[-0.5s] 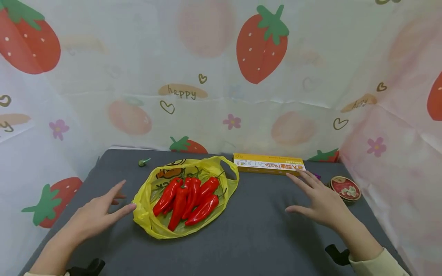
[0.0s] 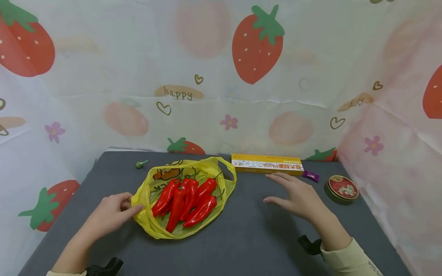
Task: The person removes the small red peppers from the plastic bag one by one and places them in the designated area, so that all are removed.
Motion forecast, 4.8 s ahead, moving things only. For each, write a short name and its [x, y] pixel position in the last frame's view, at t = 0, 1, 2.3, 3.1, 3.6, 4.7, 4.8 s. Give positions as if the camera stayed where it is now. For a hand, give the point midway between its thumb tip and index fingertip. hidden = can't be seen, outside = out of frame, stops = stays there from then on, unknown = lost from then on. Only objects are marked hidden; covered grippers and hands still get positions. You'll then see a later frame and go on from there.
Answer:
small red pepper: [201, 212] [201, 212] [202, 211] [239, 203] [272, 206] [313, 214] [315, 216]
right hand: [260, 185] [220, 183] [206, 190] [236, 179] [264, 182] [300, 191] [301, 192]

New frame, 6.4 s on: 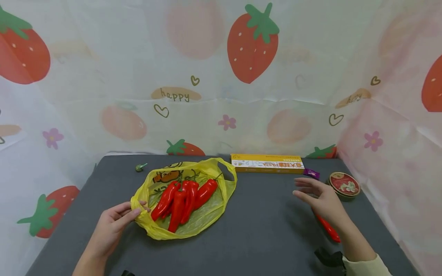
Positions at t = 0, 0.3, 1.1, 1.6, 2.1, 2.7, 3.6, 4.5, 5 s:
small red pepper: [190, 200] [190, 200] [190, 200] [190, 200] [190, 200] [189, 201] [204, 197] [241, 197] [263, 199]
right hand: [286, 182] [268, 183] [228, 184] [211, 179] [196, 180] [187, 182] [199, 176] [231, 178] [251, 180]

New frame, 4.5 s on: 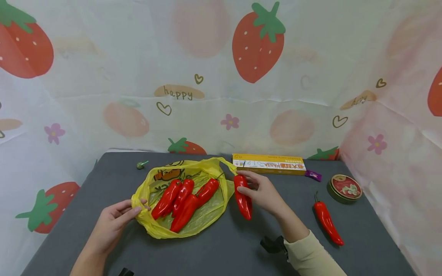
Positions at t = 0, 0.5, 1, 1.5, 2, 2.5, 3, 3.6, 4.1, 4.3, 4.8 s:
small red pepper: [243, 197] [265, 200] [282, 203] [300, 212] [312, 221] [313, 224] stops
right hand: [233, 178] [252, 180] [270, 183] [286, 191] [295, 201] [297, 203] [298, 200] [275, 187] [254, 186] [244, 187] [227, 188]

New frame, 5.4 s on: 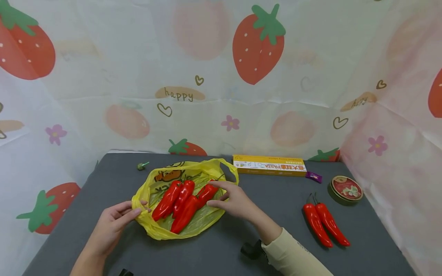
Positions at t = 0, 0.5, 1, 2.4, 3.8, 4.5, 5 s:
small red pepper: [185, 215] [185, 215] [183, 214] [206, 213] [268, 208] [294, 219] [302, 223]
right hand: [206, 189] [193, 192] [192, 195] [204, 189] [256, 187] [280, 197] [286, 203]

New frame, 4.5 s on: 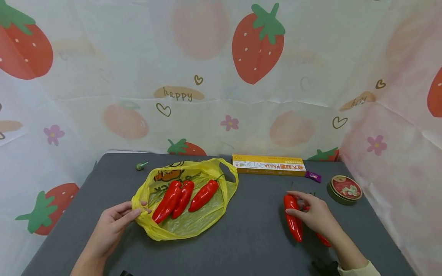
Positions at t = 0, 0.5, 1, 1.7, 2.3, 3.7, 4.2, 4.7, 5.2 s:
small red pepper: [294, 219] [301, 223] [302, 226] [305, 224] stops
small red pepper: [204, 195] [204, 195] [204, 195] [204, 195] [204, 195] [203, 197] [207, 200] [218, 201] [245, 202]
right hand: [279, 196] [286, 202] [286, 205] [280, 194] [247, 187] [206, 183] [208, 185] [216, 180] [234, 182]

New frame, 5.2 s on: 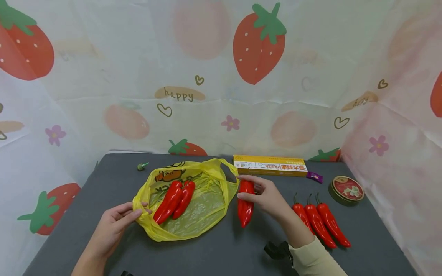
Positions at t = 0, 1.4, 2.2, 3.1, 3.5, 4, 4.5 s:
small red pepper: [246, 202] [275, 218] [286, 227] [292, 227] stops
right hand: [235, 182] [268, 201] [273, 208] [270, 199] [240, 187] [203, 180] [181, 185]

